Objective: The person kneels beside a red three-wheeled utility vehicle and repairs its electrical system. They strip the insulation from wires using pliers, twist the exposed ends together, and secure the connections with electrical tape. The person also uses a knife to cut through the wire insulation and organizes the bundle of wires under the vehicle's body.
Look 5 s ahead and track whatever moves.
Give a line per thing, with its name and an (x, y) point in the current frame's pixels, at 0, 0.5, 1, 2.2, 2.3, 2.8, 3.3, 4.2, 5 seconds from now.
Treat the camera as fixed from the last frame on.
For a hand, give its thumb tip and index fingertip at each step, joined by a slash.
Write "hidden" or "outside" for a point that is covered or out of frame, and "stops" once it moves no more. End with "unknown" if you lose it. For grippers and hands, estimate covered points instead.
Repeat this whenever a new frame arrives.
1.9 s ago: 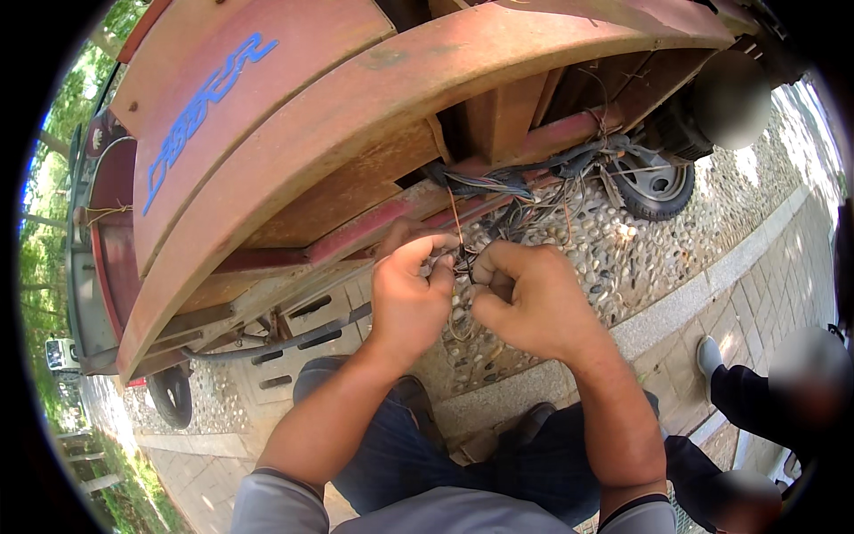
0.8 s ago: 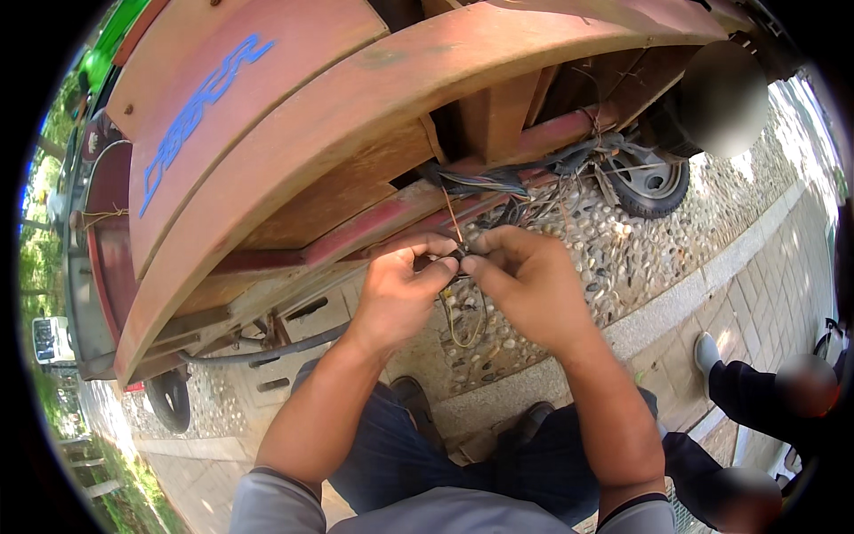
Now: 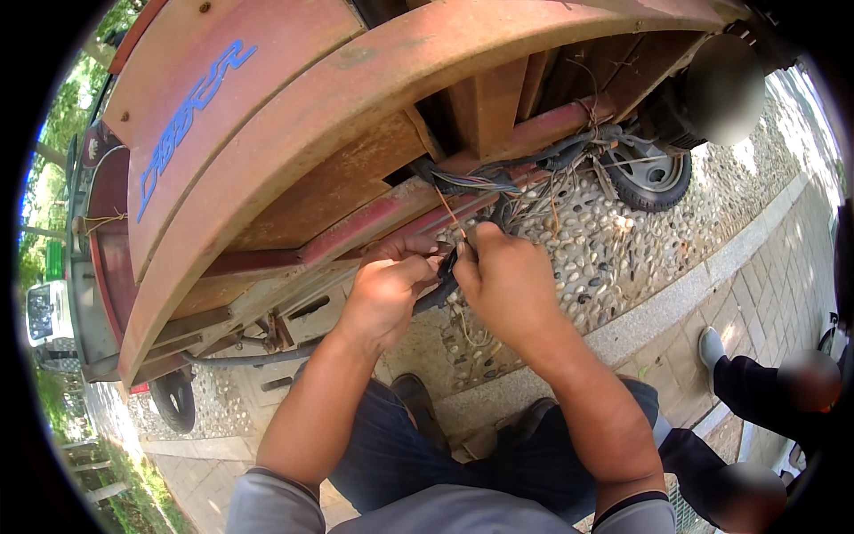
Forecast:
strip of black electrical tape: (452, 254) (462, 250) (454, 249) (472, 248) (472, 246) (474, 246) (465, 252) (452, 266) (451, 244)
left hand: (430, 266)/(439, 247) (426, 255)/(428, 246) (444, 252)/(444, 251) (449, 245)/(459, 238) (447, 244)/(459, 237) (438, 239)/(450, 234) (440, 235)/(449, 231) (435, 256)/(447, 246) (432, 249)/(441, 240)
right hand: (463, 254)/(485, 255) (487, 256)/(466, 242) (489, 256)/(458, 241) (485, 264)/(466, 238) (484, 261)/(470, 241) (484, 263)/(479, 247) (485, 273)/(478, 261) (460, 285)/(456, 269) (462, 256)/(483, 260)

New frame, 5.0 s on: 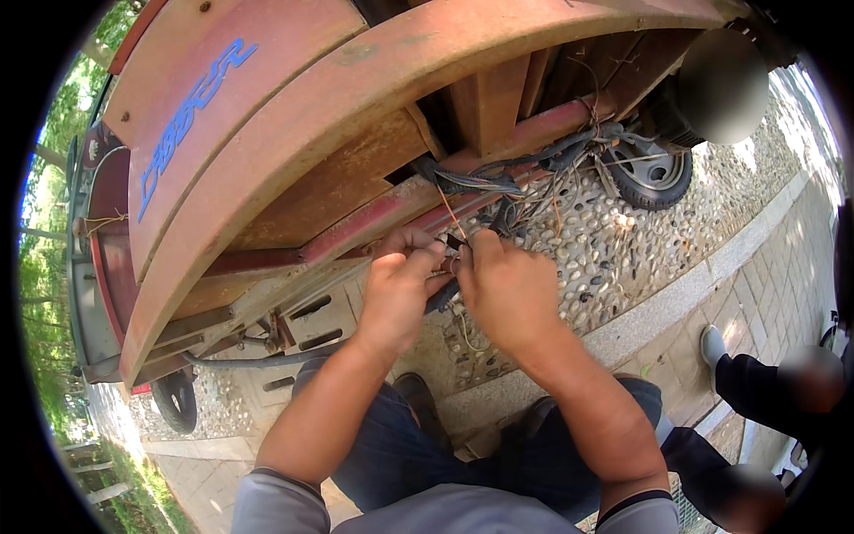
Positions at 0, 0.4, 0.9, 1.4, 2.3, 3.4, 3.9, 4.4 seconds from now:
bundle of electrical wires: (451, 271) (461, 269) (457, 268) (452, 270) (469, 256) (461, 174) (440, 175) (447, 196)
strip of black electrical tape: (454, 242) (468, 252) (462, 249) (456, 248) hidden hidden hidden hidden
left hand: (434, 247)/(443, 238) (455, 258)/(459, 248) (430, 243)/(448, 238) (439, 250)/(450, 239) (455, 238)/(459, 243) (369, 402)/(339, 371) (333, 339)/(319, 326) (359, 233)/(370, 227)
right hand: (464, 255)/(485, 258) (483, 260)/(480, 246) (467, 265)/(475, 268) (466, 243)/(478, 249) (502, 278)/(501, 269) (479, 174)/(471, 178) (462, 173)/(454, 175) (455, 201)/(454, 196)

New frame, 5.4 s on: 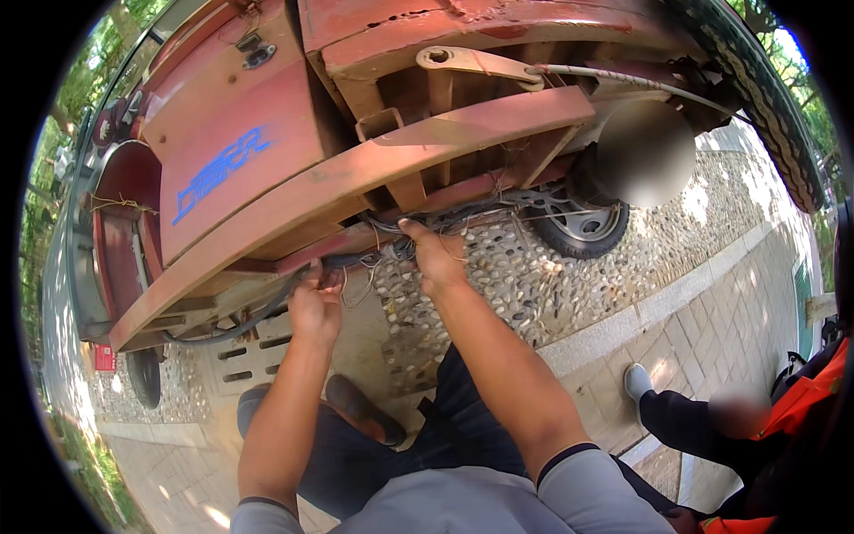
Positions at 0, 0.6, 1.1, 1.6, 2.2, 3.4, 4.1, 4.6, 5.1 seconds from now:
bundle of electrical wires: (398, 246) (394, 239) (396, 235) (396, 228) (394, 235) stops
left hand: (316, 260)/(316, 260) (327, 246)/(319, 259) stops
right hand: (406, 221)/(413, 216) (444, 271)/(442, 271) (440, 275)/(442, 282) (415, 237)/(414, 255) (511, 202)/(519, 215) (526, 193)/(523, 198) (497, 214)/(493, 222) (487, 215)/(484, 219) (496, 220)/(492, 221)

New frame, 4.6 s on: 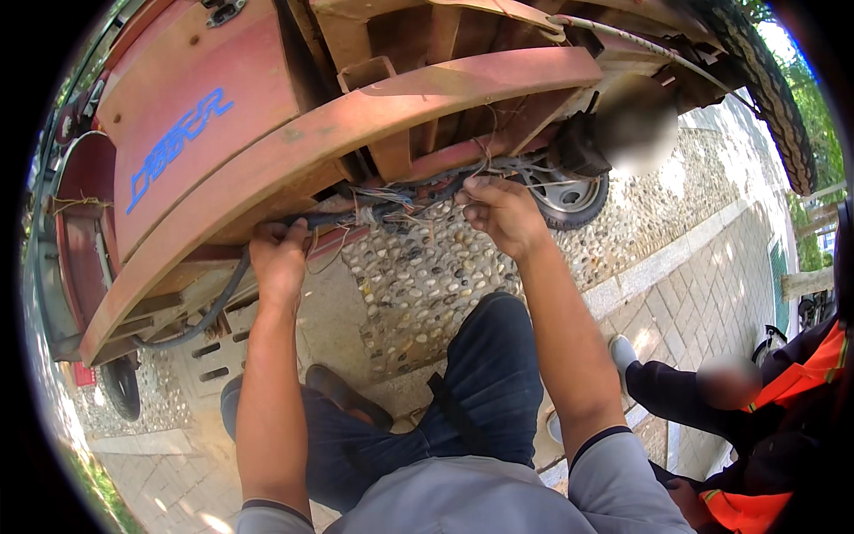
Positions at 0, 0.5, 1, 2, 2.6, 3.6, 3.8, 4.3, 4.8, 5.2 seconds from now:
bundle of electrical wires: (371, 212) (369, 213) (366, 211) (370, 214) (334, 202) (407, 217) (459, 176) (369, 201) (373, 197) (360, 202)
metal pliers: hidden hidden hidden hidden (479, 408) (506, 264) (495, 236) (477, 247) (512, 206) (470, 230)
left hand: (301, 219)/(294, 234) (299, 220)/(292, 233) (298, 220)/(292, 236) (516, 176)/(515, 199) (431, 204)/(452, 224) (543, 164)/(524, 157) (498, 202)/(484, 202) (463, 227)/(463, 206) (455, 233)/(449, 217) (453, 226)/(455, 219)
right hand: (472, 183)/(467, 187) (479, 189)/(475, 190) (460, 225)/(464, 242) (534, 284)/(533, 297) (489, 403)/(500, 399) (512, 305)/(504, 280) (505, 288)/(493, 268) (503, 294)/(499, 285) (513, 242)/(508, 233) (488, 275)/(469, 266)

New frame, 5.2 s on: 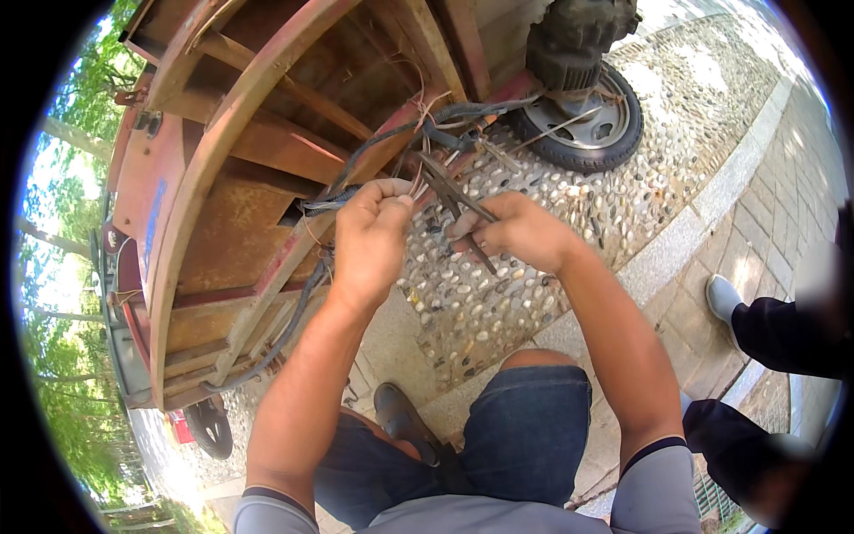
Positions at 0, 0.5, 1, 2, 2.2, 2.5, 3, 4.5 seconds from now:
bundle of electrical wires: (334, 214) (327, 208) (319, 212) (358, 228) (358, 228) (362, 224) (337, 225) (342, 204)
metal pliers: (455, 200) (451, 175) (448, 170) (555, 393) (555, 393) (555, 393) hidden hidden
left hand: (406, 200)/(413, 192) (396, 194)/(404, 188) (409, 195)/(416, 193) (459, 302)/(455, 301) (422, 301)/(418, 282) (400, 318)/(378, 276) (356, 315)/(315, 262) (332, 249)/(331, 233)
right hand: (488, 243)/(465, 241) (476, 204)/(454, 202) (468, 195)/(460, 201) (487, 309)/(483, 295) (485, 280)/(486, 281) (469, 281)/(472, 284) (389, 264)/(389, 268) (339, 228)/(345, 225)

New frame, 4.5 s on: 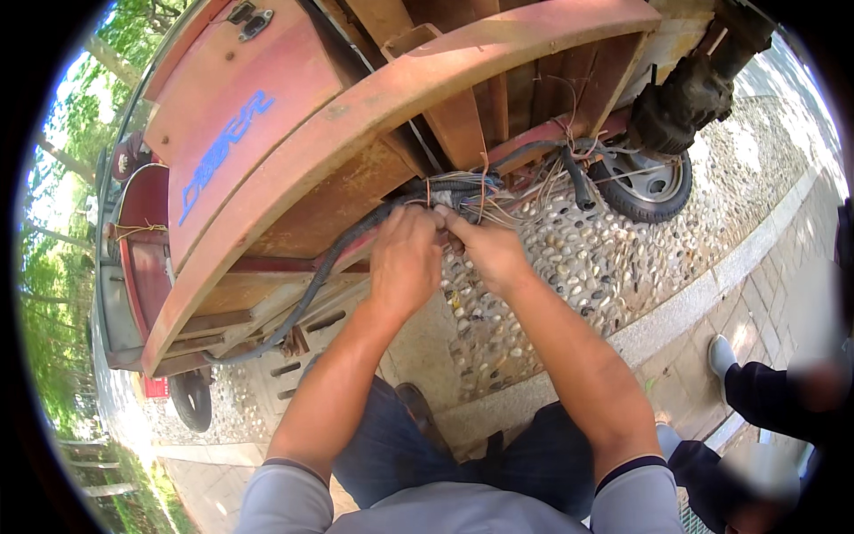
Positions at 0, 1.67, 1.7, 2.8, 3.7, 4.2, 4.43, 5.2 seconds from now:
left hand: (429, 242)/(437, 226) (431, 190)/(411, 156) (432, 189)/(413, 156) (424, 160)/(409, 156) (423, 177)/(394, 159) (420, 173)/(404, 166) (423, 172)/(407, 174) (424, 180)/(412, 183)
right hand: (438, 221)/(440, 219) (450, 223)/(448, 218) (451, 222)/(449, 216) (447, 219)/(445, 209) (460, 225)/(462, 207) (459, 219)/(459, 217) (461, 227)/(462, 224) (452, 201)/(432, 205)

